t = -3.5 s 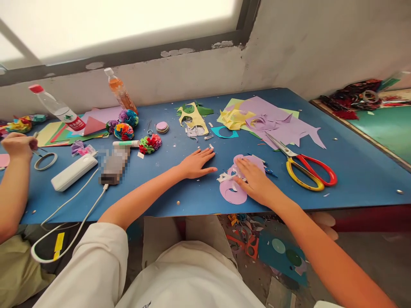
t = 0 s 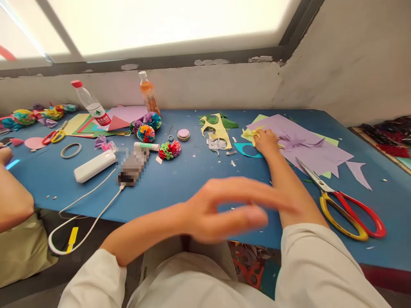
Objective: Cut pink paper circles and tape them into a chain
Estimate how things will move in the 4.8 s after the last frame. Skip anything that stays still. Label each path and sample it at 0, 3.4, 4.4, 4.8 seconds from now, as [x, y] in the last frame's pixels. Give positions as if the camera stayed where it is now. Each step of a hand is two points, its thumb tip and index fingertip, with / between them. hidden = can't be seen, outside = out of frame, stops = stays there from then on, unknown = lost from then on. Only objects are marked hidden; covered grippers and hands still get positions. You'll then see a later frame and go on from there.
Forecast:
crumpled yellow paper scraps: [251, 135] [215, 257] [270, 284] hidden
left hand: [261, 172]/[268, 170] [203, 164]/[209, 165] [205, 170]/[206, 163] [205, 174]/[209, 171]
right hand: [250, 135]/[253, 132] [213, 236]/[216, 239] unknown

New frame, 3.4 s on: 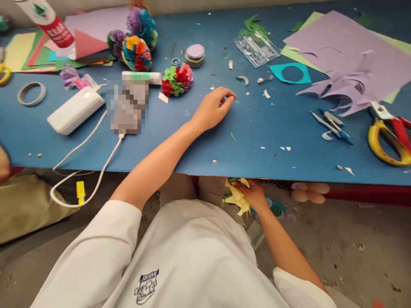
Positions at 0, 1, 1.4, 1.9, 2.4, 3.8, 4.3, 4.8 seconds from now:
crumpled yellow paper scraps: [238, 197] [303, 213] hidden hidden hidden hidden hidden hidden
teal paper offcut with a round hole: [291, 74] [291, 74] [291, 74] [291, 74] [341, 62] hidden hidden hidden
jagged lilac paper scraps: [344, 88] [344, 88] [344, 88] [344, 88] [327, 99] hidden hidden hidden
clear plastic compass case: [256, 48] [256, 48] [256, 48] [256, 48] [256, 48] [256, 48] [249, 38] [190, 38]
left hand: [228, 98]/[236, 100] [233, 107]/[234, 97] [232, 111]/[236, 108] [235, 111]/[239, 113] [234, 112]/[238, 115] stops

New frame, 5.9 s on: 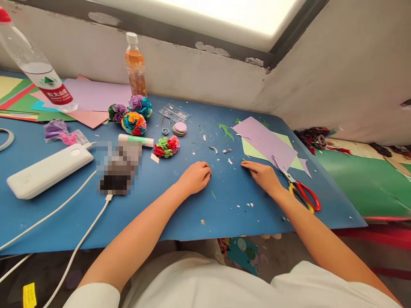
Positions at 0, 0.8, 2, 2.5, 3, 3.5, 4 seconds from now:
left hand: [208, 173]/[211, 177] [207, 174]/[210, 177] [208, 172]/[211, 175] [214, 158]/[213, 156] [237, 172]/[234, 161] [319, 282]/[308, 250] [234, 221]/[220, 195]
right hand: [249, 168]/[238, 166] [302, 225]/[294, 221] [265, 222]/[262, 203] unknown

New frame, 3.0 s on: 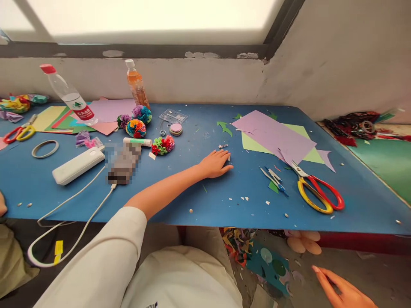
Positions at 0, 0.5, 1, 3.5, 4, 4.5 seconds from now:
lilac paper sheet: [274, 135] [274, 135] [274, 135] [277, 133] [272, 132] [296, 124]
left hand: [231, 165]/[230, 155] [320, 281]/[314, 248] [221, 210]/[212, 187] unknown

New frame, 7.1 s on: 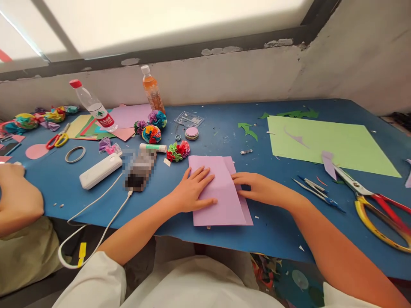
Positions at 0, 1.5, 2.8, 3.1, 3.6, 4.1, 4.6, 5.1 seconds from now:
left hand: [217, 202]/[216, 176] [225, 203]/[222, 180] [228, 203]/[223, 178] [228, 201]/[225, 176] [227, 200]/[224, 176] [234, 255]/[233, 209] [149, 178]/[137, 166] [135, 173]/[129, 175]
right hand: [234, 190]/[221, 188] [234, 183]/[229, 174] [199, 172]/[202, 175] [195, 173]/[198, 174] [190, 157]/[192, 158] [190, 153]/[189, 154] stops

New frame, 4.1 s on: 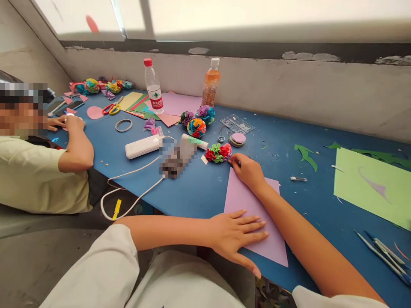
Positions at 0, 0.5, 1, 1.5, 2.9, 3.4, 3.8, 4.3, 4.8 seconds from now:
smartphone: [179, 159] [179, 159] [180, 158] [180, 158] [179, 156] [182, 154] [180, 161] [183, 176] [184, 176]
white charging cable: [109, 218] [109, 218] [109, 218] [109, 218] [109, 218] [109, 218] [118, 220] [138, 218] [138, 219]
left hand: [259, 284]/[268, 237] [183, 171]/[175, 155] [173, 161]/[164, 161] [173, 169]/[165, 161] [176, 175]/[172, 162] [182, 168]/[169, 151] [186, 175]/[168, 153] [182, 181]/[174, 171] [181, 181]/[173, 170]
right hand: [231, 160]/[228, 161] [230, 161]/[228, 161] [231, 161]/[229, 160] [230, 161]/[229, 160] [227, 163]/[225, 162] [221, 166]/[218, 167] [190, 166]/[186, 159] [189, 168]/[190, 164] [189, 174]/[189, 164]

